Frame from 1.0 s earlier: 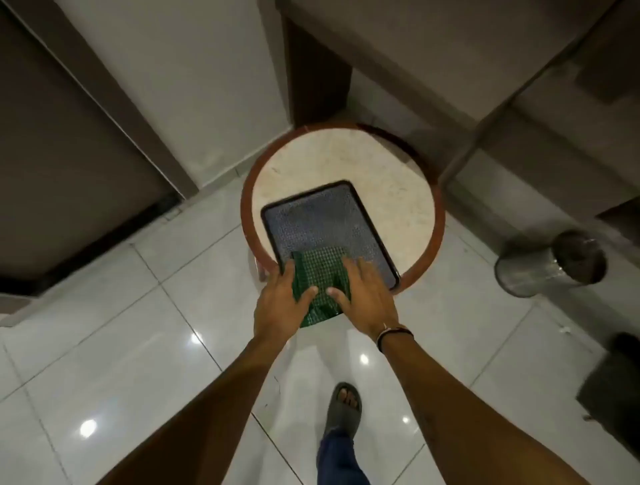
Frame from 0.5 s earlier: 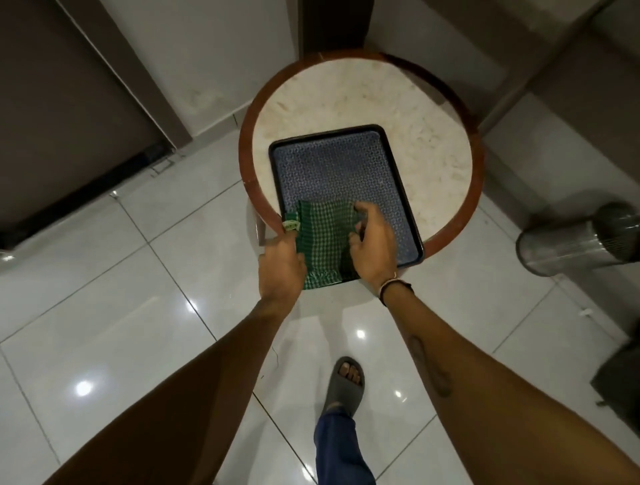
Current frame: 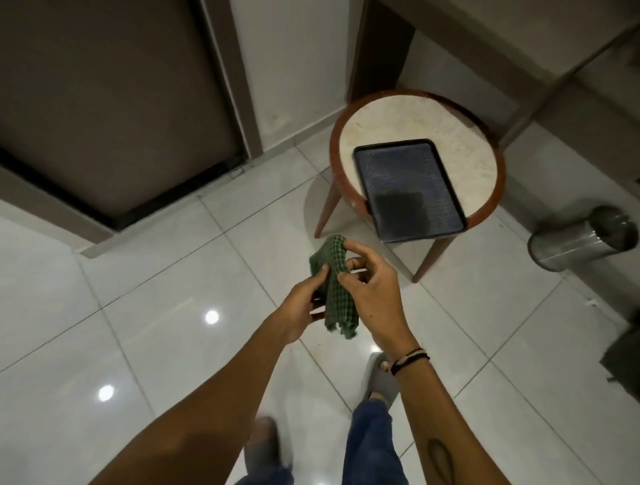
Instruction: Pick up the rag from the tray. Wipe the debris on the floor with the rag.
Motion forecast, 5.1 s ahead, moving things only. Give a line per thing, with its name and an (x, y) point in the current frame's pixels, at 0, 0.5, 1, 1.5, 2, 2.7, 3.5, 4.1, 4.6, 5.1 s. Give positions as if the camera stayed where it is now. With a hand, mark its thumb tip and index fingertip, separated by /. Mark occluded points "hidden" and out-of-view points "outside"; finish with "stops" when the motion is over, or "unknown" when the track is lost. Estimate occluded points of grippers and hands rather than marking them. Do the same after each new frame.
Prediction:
green checkered rag: (335, 285) (297, 411) (308, 372) (334, 342) (325, 319) (293, 339) (339, 337) (341, 342) (351, 381) (311, 382)
left hand: (327, 266)/(340, 277) (284, 403)/(283, 402) (283, 363)/(271, 351) (281, 368)/(269, 349) stops
right hand: (343, 274)/(342, 244) (313, 402)/(311, 400) (310, 374)/(315, 354) (326, 336)/(344, 328) (317, 313)/(334, 305) (280, 341)/(287, 321) (331, 334)/(346, 322) (333, 338)/(348, 327) (340, 379)/(351, 361) (300, 389)/(304, 365)

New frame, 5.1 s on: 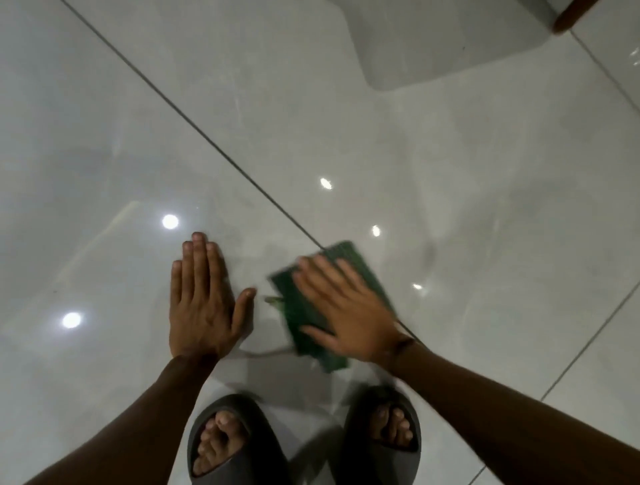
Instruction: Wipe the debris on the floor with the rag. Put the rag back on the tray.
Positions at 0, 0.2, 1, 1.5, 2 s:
green checkered rag: (328, 302) (449, 244) (274, 276) (308, 228) hidden
left hand: (247, 288)/(204, 243) (249, 286)/(206, 243) (255, 280)/(225, 281) (246, 240)/(250, 218) unknown
right hand: (304, 322)/(303, 267) (424, 242)/(457, 204) (295, 301)/(307, 249) (401, 245)/(390, 242) unknown

